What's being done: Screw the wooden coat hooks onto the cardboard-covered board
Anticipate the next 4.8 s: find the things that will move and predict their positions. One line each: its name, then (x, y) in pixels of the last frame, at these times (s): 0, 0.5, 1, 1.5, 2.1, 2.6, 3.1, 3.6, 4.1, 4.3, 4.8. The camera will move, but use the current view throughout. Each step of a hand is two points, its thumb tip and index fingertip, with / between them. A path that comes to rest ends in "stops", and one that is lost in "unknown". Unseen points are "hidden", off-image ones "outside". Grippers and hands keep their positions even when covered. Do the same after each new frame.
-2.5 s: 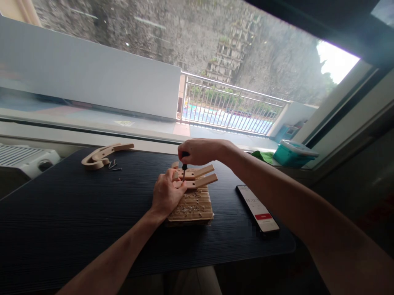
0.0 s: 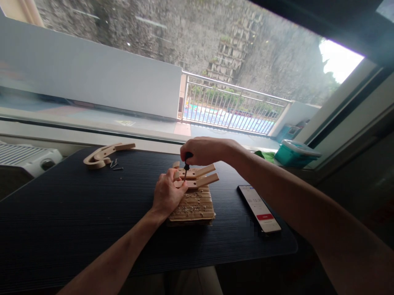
right hand: (190, 162)/(185, 163) (192, 166)/(185, 165) (191, 166)/(184, 160) (187, 166)/(182, 160) (192, 163)/(183, 162) (192, 168)/(184, 165) (180, 163)/(182, 168) (191, 164)/(189, 164) stops

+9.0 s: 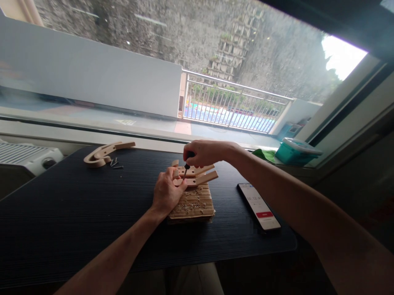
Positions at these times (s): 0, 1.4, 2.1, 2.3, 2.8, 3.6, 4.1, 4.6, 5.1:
black-handled screwdriver: (187, 166) (189, 167) (193, 172) (193, 173) (194, 172) (191, 179) (193, 173) stops
wooden coat hook: (197, 181) (195, 182) (199, 188) (199, 188) (199, 188) (196, 189) (199, 188) stops
cardboard-covered board: (191, 202) (190, 202) (196, 209) stops
wooden coat hook: (196, 171) (194, 173) (189, 178) (190, 179) (193, 179) stops
left hand: (184, 179)/(179, 173) (179, 186)/(179, 169) (179, 194)/(176, 166) (181, 195)/(177, 168) (179, 191)/(180, 168) (188, 192)/(190, 174) stops
right hand: (188, 164)/(186, 165) (190, 164)/(191, 163) (193, 169)/(194, 169) (195, 170)/(195, 170) (199, 172)/(195, 171) (192, 175)/(192, 177) (195, 167)/(195, 168) (197, 172)/(192, 170) (195, 172)/(195, 169)

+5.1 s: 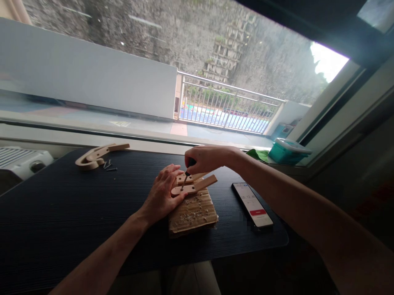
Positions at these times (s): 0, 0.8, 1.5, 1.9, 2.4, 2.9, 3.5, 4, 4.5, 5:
right hand: (189, 172)/(189, 169) (182, 166)/(185, 167) (189, 170)/(188, 169) stops

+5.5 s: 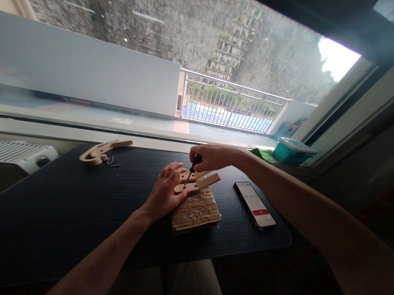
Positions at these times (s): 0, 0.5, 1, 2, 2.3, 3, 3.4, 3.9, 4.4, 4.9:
black-handled screwdriver: (192, 169) (191, 169) (193, 171) (193, 171) (193, 171) (194, 172) (187, 178) (188, 171) stops
right hand: (195, 169)/(193, 164) (193, 168)/(193, 164) (194, 167)/(195, 166) (191, 168)/(197, 169) (195, 170)/(195, 167) (198, 174)/(194, 170) (178, 169)/(186, 171) (188, 171)/(188, 170) (194, 165)/(191, 167) (190, 168)/(192, 169)

